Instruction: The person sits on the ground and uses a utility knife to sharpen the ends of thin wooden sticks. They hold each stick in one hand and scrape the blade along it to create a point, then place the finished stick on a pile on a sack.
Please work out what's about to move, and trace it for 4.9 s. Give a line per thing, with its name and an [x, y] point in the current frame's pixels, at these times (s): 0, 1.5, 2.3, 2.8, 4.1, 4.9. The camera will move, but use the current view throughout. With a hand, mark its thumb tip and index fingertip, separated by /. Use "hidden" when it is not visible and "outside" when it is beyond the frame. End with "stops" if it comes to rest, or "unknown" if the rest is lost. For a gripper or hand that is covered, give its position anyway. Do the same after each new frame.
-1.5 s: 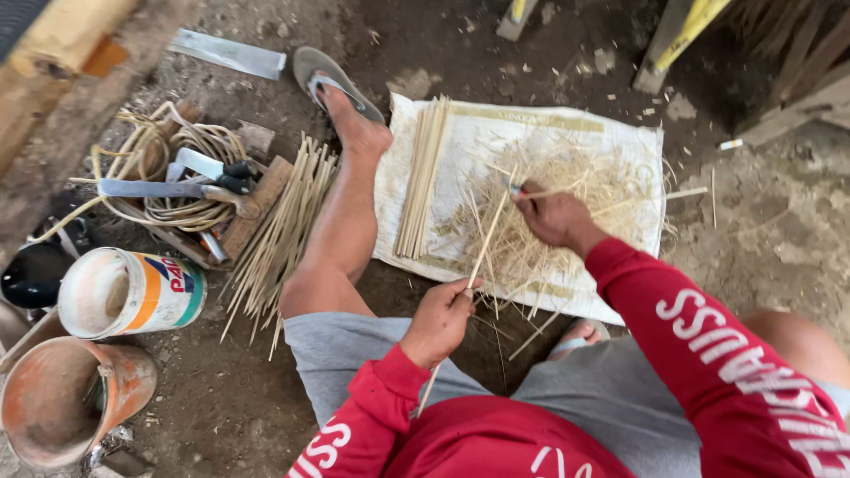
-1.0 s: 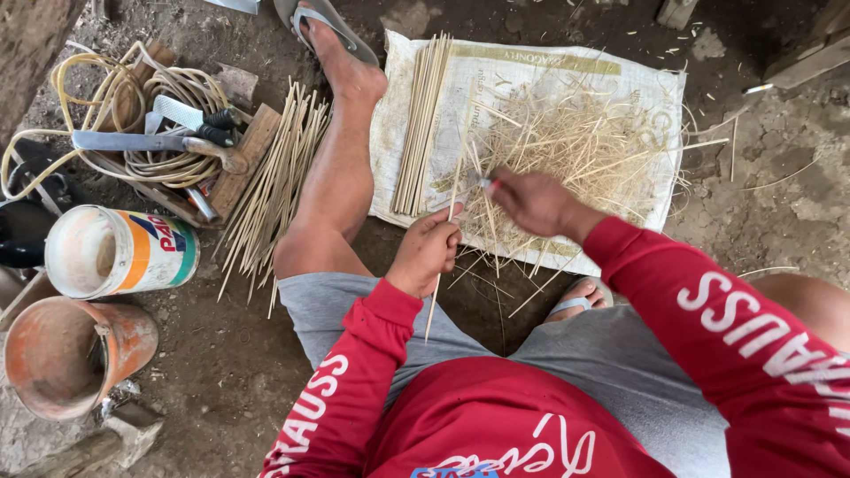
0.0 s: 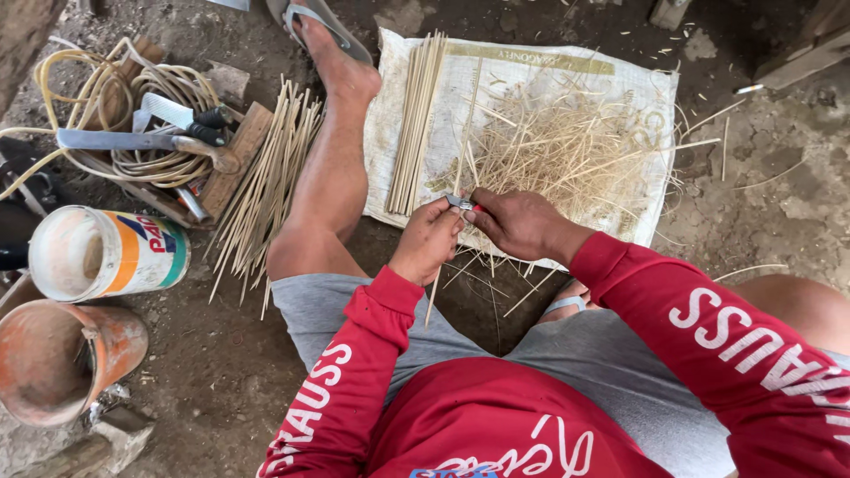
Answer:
red utility knife: [474, 208] [500, 160] [546, 130] [505, 166] [567, 135] [539, 137]
thin wooden stick: [453, 202] [463, 218] [445, 239] [463, 212] [460, 254] hidden
left hand: [460, 209]/[468, 213] [463, 233]/[474, 215] [445, 253]/[458, 234] [465, 221]/[476, 206] [448, 279]/[463, 264] [231, 202]/[206, 185]
right hand: [469, 215]/[482, 210] [496, 164]/[509, 175] [536, 125]/[537, 136] [498, 170]/[510, 180] [539, 133]/[539, 143] [514, 144]/[523, 152]

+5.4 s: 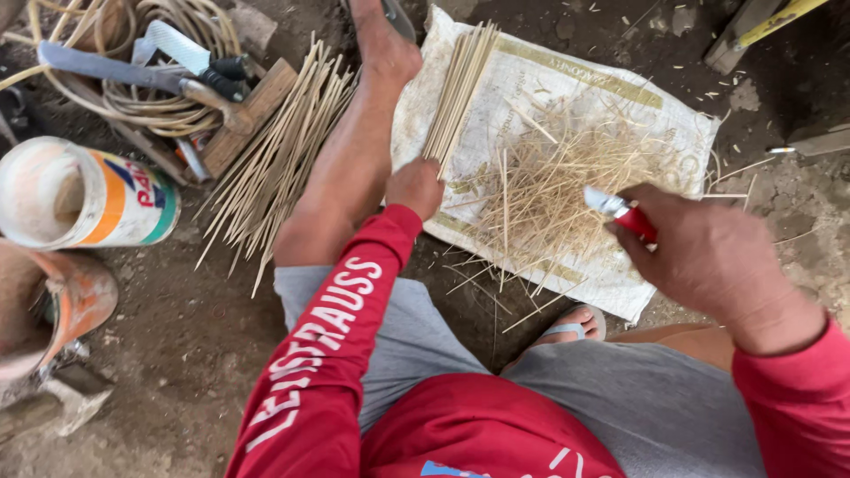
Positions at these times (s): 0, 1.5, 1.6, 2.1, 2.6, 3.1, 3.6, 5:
red utility knife: [635, 222] [577, 208] [576, 209] [611, 147] [610, 142] [606, 175] [617, 187] [629, 154]
thin wooden stick: hidden hidden hidden [535, 91] [591, 112] [596, 146] [605, 163] [575, 190]
left hand: [444, 178]/[437, 170] [467, 157]/[455, 152] [465, 150]/[454, 147] [496, 184]/[493, 181] [523, 248]/[520, 245] [547, 232]/[552, 228] [556, 245]/[560, 238] [533, 256]/[537, 251]
right hand: [613, 230]/[639, 223] [569, 219]/[577, 200] [566, 220]/[576, 201] [587, 154]/[614, 164] [567, 145]/[573, 160] [566, 179]/[566, 193] [575, 189]/[576, 201] [621, 163]/[625, 163]

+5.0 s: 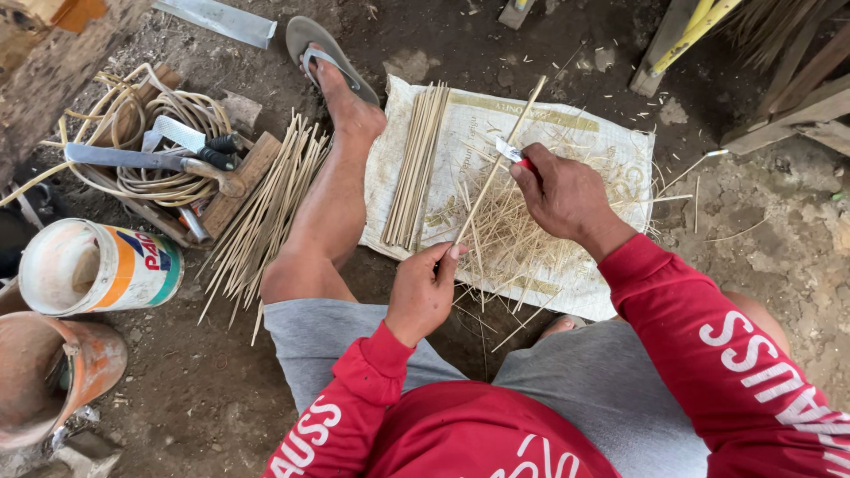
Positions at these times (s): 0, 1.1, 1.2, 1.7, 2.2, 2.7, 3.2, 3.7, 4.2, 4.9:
red utility knife: [523, 162] [534, 170] [510, 193] [513, 187] [601, 128] [521, 199] [506, 206] [494, 223] [507, 198] [562, 165]
thin wooden stick: [482, 194] [477, 168] [483, 160] [496, 171] [489, 218] [475, 187] [483, 205] [481, 193] [480, 203] [490, 253]
left hand: [457, 250]/[464, 247] [455, 229]/[453, 232] [461, 217]/[459, 215] [470, 219]/[469, 214] [457, 267]/[459, 260] [464, 227]/[473, 229] [474, 232]/[485, 234] [470, 224]/[477, 222] [468, 237]/[477, 238] [466, 293]/[472, 296]
right hand: [515, 169]/[526, 170] [527, 175]/[538, 181] [503, 200]/[514, 203] [505, 194]/[519, 200] [590, 123]/[596, 139] [512, 202]/[525, 218] [498, 214]/[514, 216] [487, 232]/[502, 228] [504, 201]/[520, 205] [559, 169]/[571, 183]

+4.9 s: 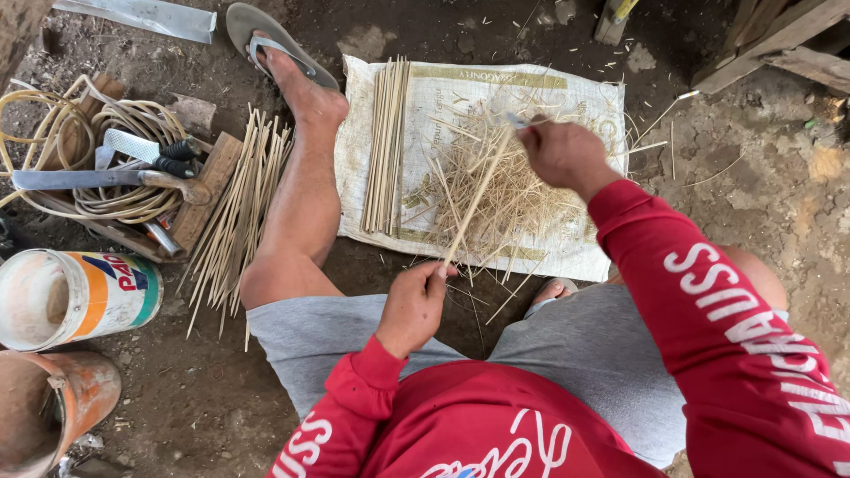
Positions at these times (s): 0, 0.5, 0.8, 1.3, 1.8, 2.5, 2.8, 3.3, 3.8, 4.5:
red utility knife: [526, 127] [507, 179] [478, 207] [480, 196] [520, 150] [509, 169] [462, 224] [502, 164] [542, 133] [460, 215]
thin wooden stick: [462, 228] [443, 226] [452, 187] [456, 188] [462, 237] [447, 239] [446, 205] [456, 232] [444, 259] [430, 249]
left hand: [443, 272]/[450, 274] [438, 247]/[451, 242] [450, 211]/[464, 211] [453, 212]/[463, 209] [452, 269]/[466, 266] [440, 267]/[449, 260] [445, 231]/[450, 232] [450, 261]/[461, 259] [436, 293]/[450, 291] [427, 269]/[444, 268]
right hand: [523, 131]/[539, 145] [502, 190]/[520, 189] [474, 215]/[492, 211] [480, 195]/[494, 197] [523, 149]/[543, 166] [507, 171]/[524, 186] [463, 228]/[475, 226] [503, 162]/[521, 179] [538, 134]/[553, 161] [464, 216]/[477, 218]

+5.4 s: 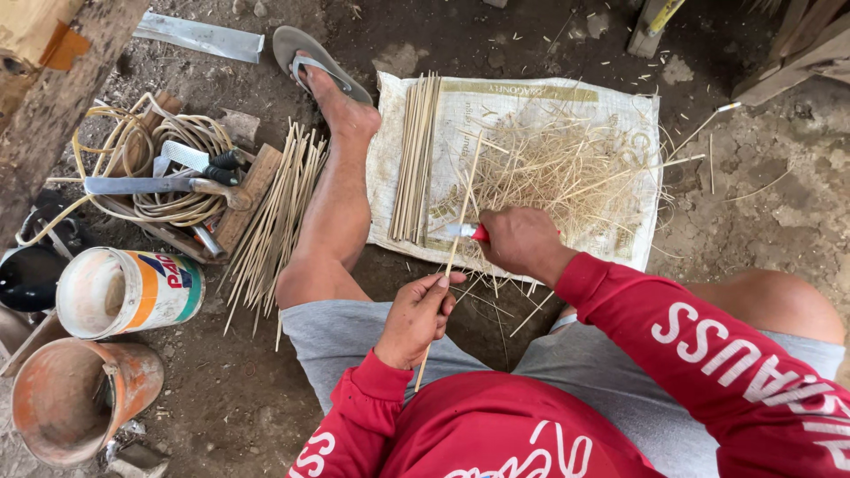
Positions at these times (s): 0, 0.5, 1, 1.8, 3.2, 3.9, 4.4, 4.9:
red utility knife: [478, 232] [531, 159] [515, 181] [496, 197] [500, 180] [501, 180] [504, 183] [506, 186]
thin wooden stick: [450, 260] [451, 272] [454, 272] [425, 323] [447, 242] [447, 245] [453, 238] [455, 244]
left hand: [444, 282]/[462, 280] [440, 304]/[462, 299] [445, 294]/[466, 287] [437, 278]/[436, 255] [480, 183]/[486, 189] [482, 180]/[486, 193] [486, 183]/[490, 196] [492, 183]/[495, 200]
right hand: [479, 233]/[492, 233] [508, 162]/[518, 185] [480, 187]/[490, 196] [465, 196]/[460, 211] [490, 196]/[470, 129] [492, 196]/[476, 138] [495, 199]/[483, 130] [497, 201]/[478, 146]

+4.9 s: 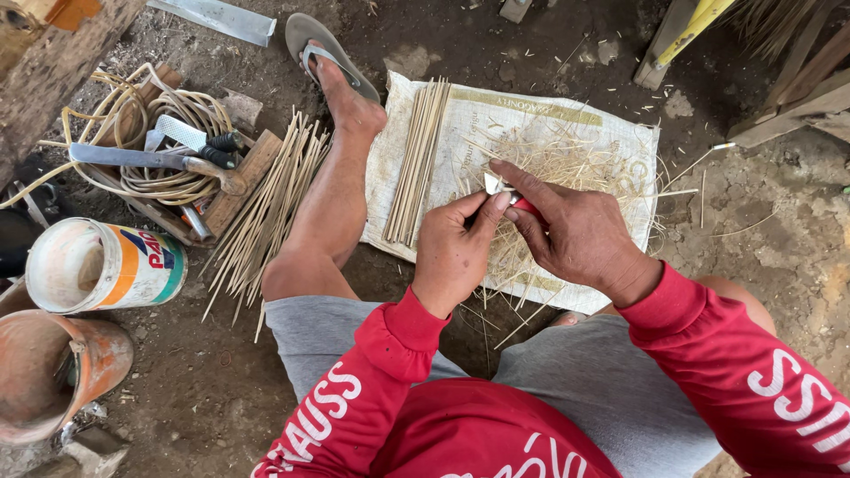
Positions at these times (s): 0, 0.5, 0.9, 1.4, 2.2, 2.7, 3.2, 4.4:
thin wooden stick: [462, 255] [459, 247] [459, 252] [457, 259] [458, 258] [456, 260] [450, 271] [436, 290]
left hand: [507, 198]/[507, 215] [492, 195]/[497, 181] [501, 210]/[508, 213] [502, 207]/[504, 211] [499, 201]/[500, 208] [497, 201]/[501, 207] [496, 195]/[497, 210] [494, 194]/[502, 198]
right hand: [509, 216]/[497, 159] [510, 211]/[513, 144] [506, 219]/[500, 148] [504, 224]/[495, 166] [504, 221]/[496, 160] [502, 220]/[502, 151] [499, 215]/[494, 159] [499, 218]/[497, 149]

